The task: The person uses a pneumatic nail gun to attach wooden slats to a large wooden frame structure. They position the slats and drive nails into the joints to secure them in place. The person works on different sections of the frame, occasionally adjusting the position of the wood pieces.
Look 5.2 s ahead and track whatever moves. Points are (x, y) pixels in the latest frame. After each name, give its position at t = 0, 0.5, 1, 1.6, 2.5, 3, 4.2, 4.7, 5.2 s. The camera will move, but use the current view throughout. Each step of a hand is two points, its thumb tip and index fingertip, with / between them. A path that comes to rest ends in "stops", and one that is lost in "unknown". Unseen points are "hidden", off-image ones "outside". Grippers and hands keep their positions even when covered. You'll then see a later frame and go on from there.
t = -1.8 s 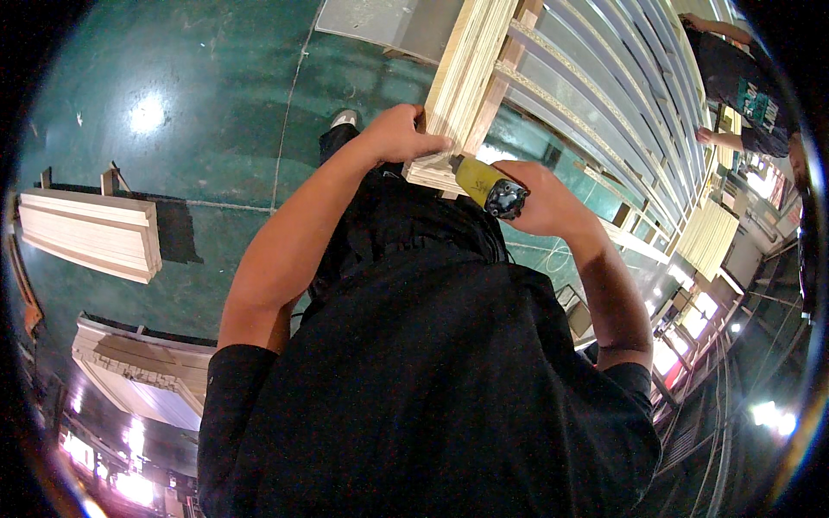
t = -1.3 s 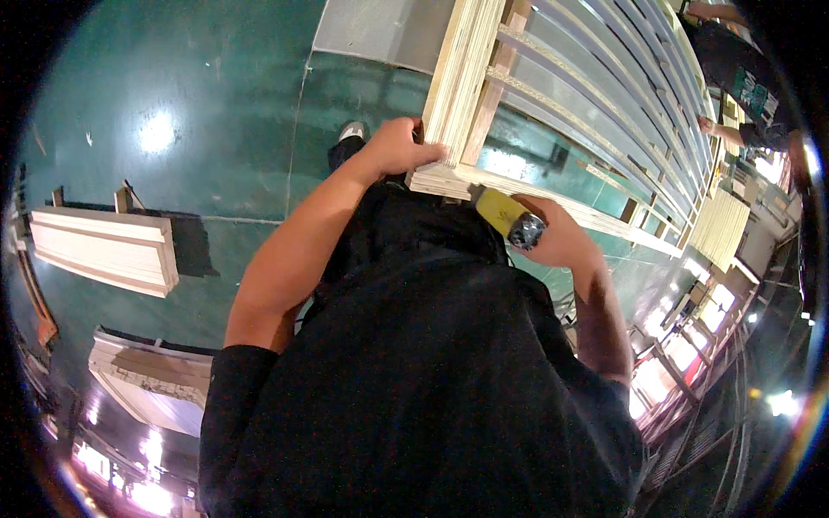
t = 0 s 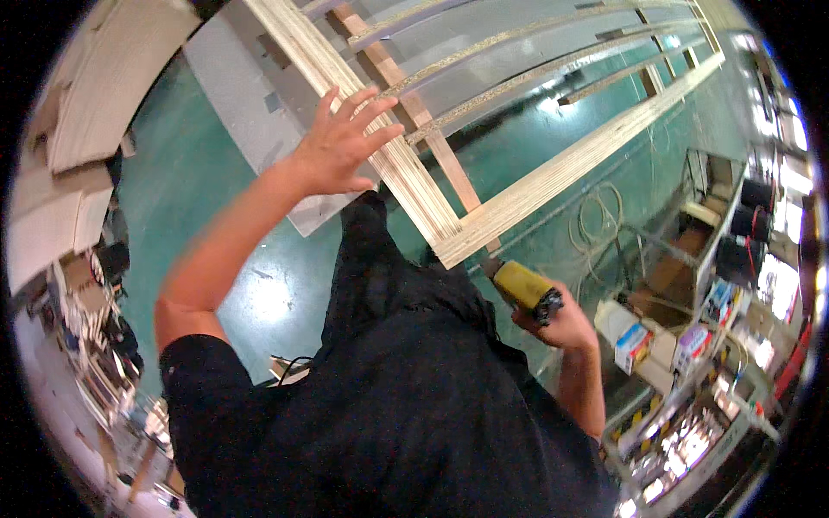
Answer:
yellow pneumatic nail gun: (525, 289) (452, 176) (438, 177) (440, 177) (442, 182) (441, 181) (424, 256) (422, 234) (406, 144)
left hand: (365, 180)/(399, 129) (355, 164)/(430, 137) (360, 164)/(428, 139) (360, 164)/(431, 140) (361, 162)/(433, 137) (359, 162)/(432, 136) (349, 135)/(420, 91) (338, 120)/(410, 96) (352, 126)/(418, 106)
right hand: (513, 319)/(511, 286) (444, 203)/(446, 172) (421, 200)/(433, 173) (423, 200)/(433, 171) (430, 205)/(438, 178) (426, 207)/(434, 173) (410, 281)/(419, 249) (401, 260)/(419, 226) (398, 164)/(406, 146)

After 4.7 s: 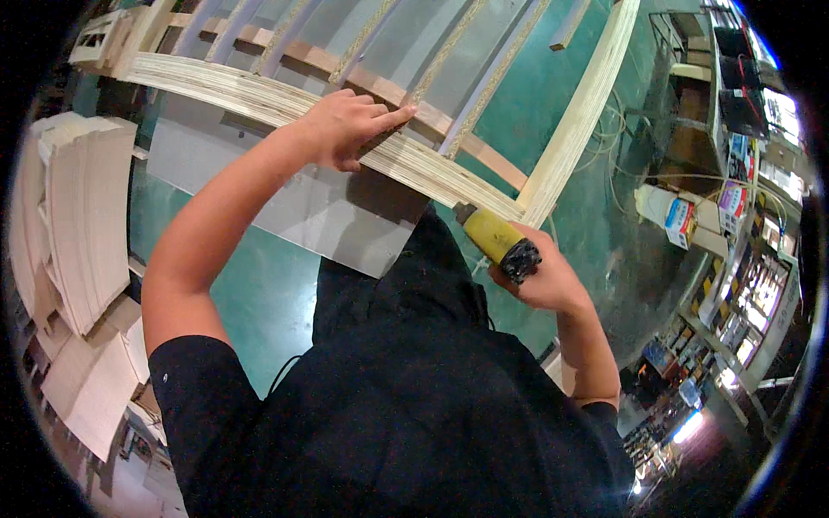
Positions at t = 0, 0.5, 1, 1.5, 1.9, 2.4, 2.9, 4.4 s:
yellow pneumatic nail gun: (499, 241) (449, 167) (454, 152) (450, 153) (457, 170) (403, 140) (395, 148) (404, 161)
left hand: (352, 160)/(415, 108) (370, 160)/(428, 114) (374, 158)/(430, 115) (372, 162)/(431, 114) (372, 162)/(416, 109) (342, 119)/(377, 59) (329, 130)/(367, 78) (357, 101)/(366, 76)
right hand: (492, 272)/(492, 235) (454, 192)/(450, 168) (454, 187)/(444, 151) (448, 188)/(442, 155) (459, 197)/(452, 173) (403, 168)/(403, 143) (401, 181)/(396, 146) (418, 198)/(414, 168)

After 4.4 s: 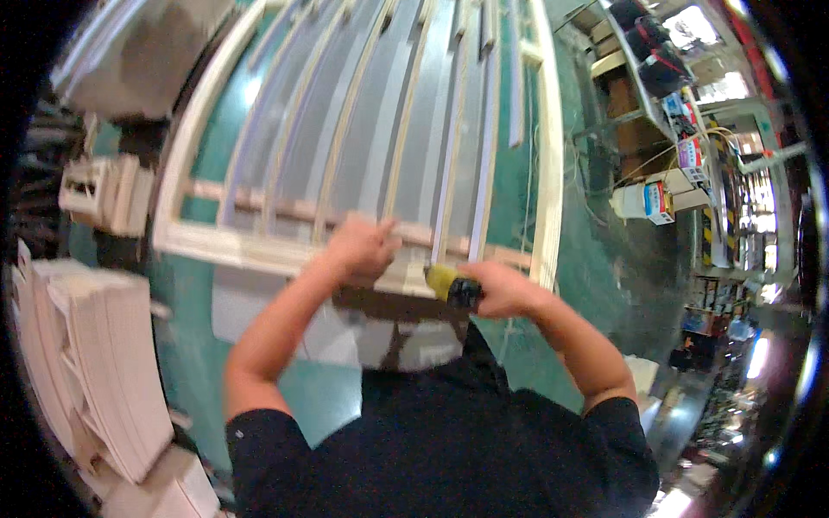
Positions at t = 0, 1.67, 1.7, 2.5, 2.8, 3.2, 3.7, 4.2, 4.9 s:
yellow pneumatic nail gun: (452, 285) (421, 256) (418, 254) (356, 229) (348, 232) (368, 236) (394, 276) stops
left hand: (393, 246)/(390, 222) (337, 281)/(351, 225) (324, 276)/(336, 219) (318, 279)/(335, 221) (323, 279)/(332, 220) (319, 271)/(320, 237) (324, 281)/(320, 243) stops
right hand: (471, 306)/(460, 287) (427, 280)/(418, 260) (425, 279)/(418, 258) (369, 257)/(358, 239) (362, 262)/(350, 245) (378, 268)/(374, 249) (409, 300)/(402, 278) stops

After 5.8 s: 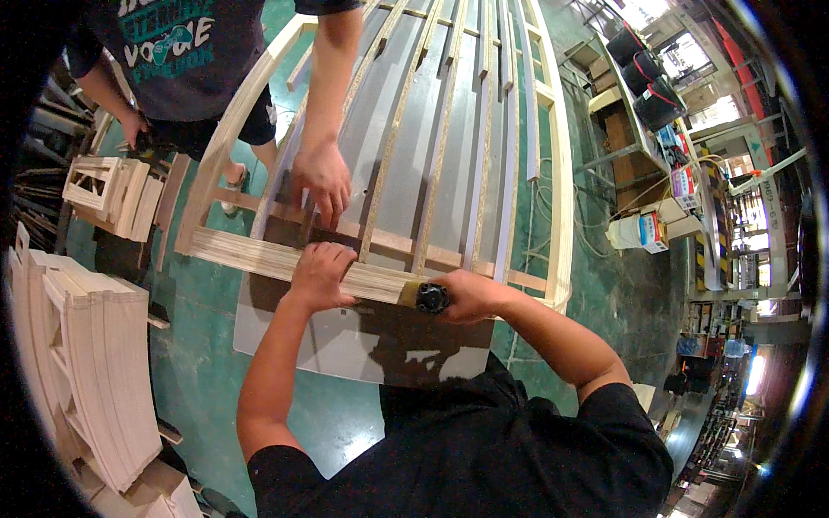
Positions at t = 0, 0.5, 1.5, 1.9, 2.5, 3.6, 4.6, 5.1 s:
yellow pneumatic nail gun: (424, 295) (438, 294) (393, 256) (394, 254) (392, 256) (384, 280) (327, 243) (328, 243)
left hand: (354, 296)/(353, 258) (280, 302)/(273, 277) (352, 289)/(366, 248) (353, 293)/(367, 249) (353, 293)/(366, 248) (301, 285)/(296, 260) (302, 285)/(297, 250) (304, 286)/(298, 252)
right hand: (440, 317)/(432, 299) (455, 319)/(442, 299) (409, 280)/(401, 267) (407, 280)/(399, 266) (408, 283)/(401, 269) (383, 310)/(374, 294) (337, 266)/(337, 252) (338, 268)/(341, 258)

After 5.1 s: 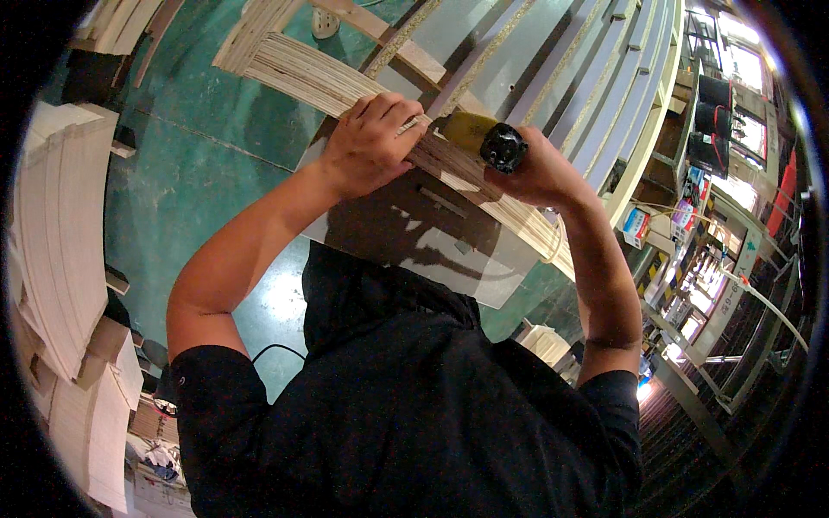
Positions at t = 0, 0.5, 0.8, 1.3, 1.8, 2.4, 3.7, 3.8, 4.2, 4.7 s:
yellow pneumatic nail gun: (483, 139) (495, 154) (466, 99) (433, 81) (431, 84) (434, 84) (496, 273) (500, 292) (518, 324) (548, 309)
left hand: (406, 162)/(426, 123) (358, 134)/(381, 94) (325, 120)/(407, 48) (333, 129)/(397, 66) (338, 124)/(392, 69) (338, 127)/(403, 67) (367, 138)/(376, 94) (401, 173)/(391, 168) (535, 312)/(520, 314) (581, 300)/(569, 310)
right hand: (490, 176)/(492, 163) (498, 192)/(495, 170) (475, 145)/(465, 119) (444, 122)/(432, 99) (439, 125)/(423, 97) (435, 124)/(424, 100) (485, 301)/(490, 272) (488, 318)/(492, 291) (510, 337)/(516, 324) (540, 319)/(541, 313)

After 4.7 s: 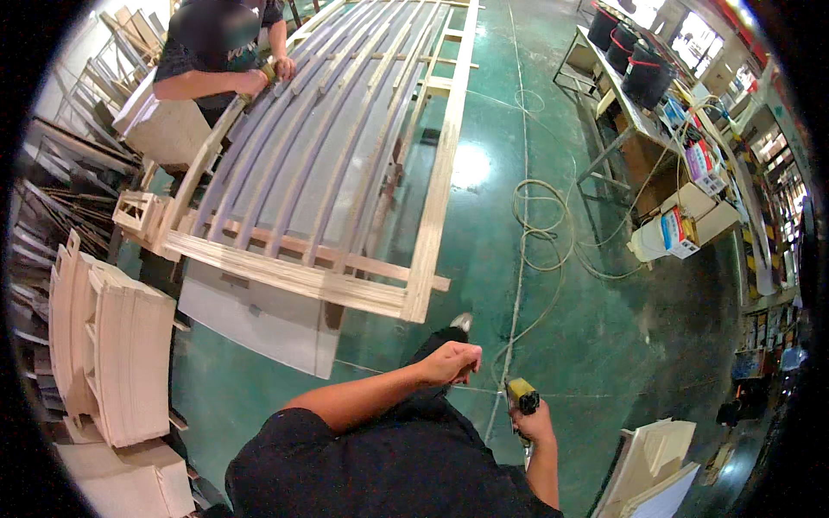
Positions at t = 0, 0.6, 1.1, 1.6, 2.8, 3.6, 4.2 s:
yellow pneumatic nail gun: (522, 395) (599, 259) (568, 121) (493, 32) (425, 32) (397, 71) (416, 46)
left hand: (479, 346)/(473, 369) (545, 201)/(545, 220) (516, 104)/(518, 117) (412, 77)/(390, 66) (404, 120)/(390, 116) (401, 107)/(392, 107) (407, 98)/(390, 97)
right hand: (510, 412)/(516, 404) (598, 274)/(599, 272) (574, 128)/(572, 126) (503, 34)/(495, 35) (433, 25)/(420, 33) (410, 65)/(400, 70) (427, 41)/(416, 46)

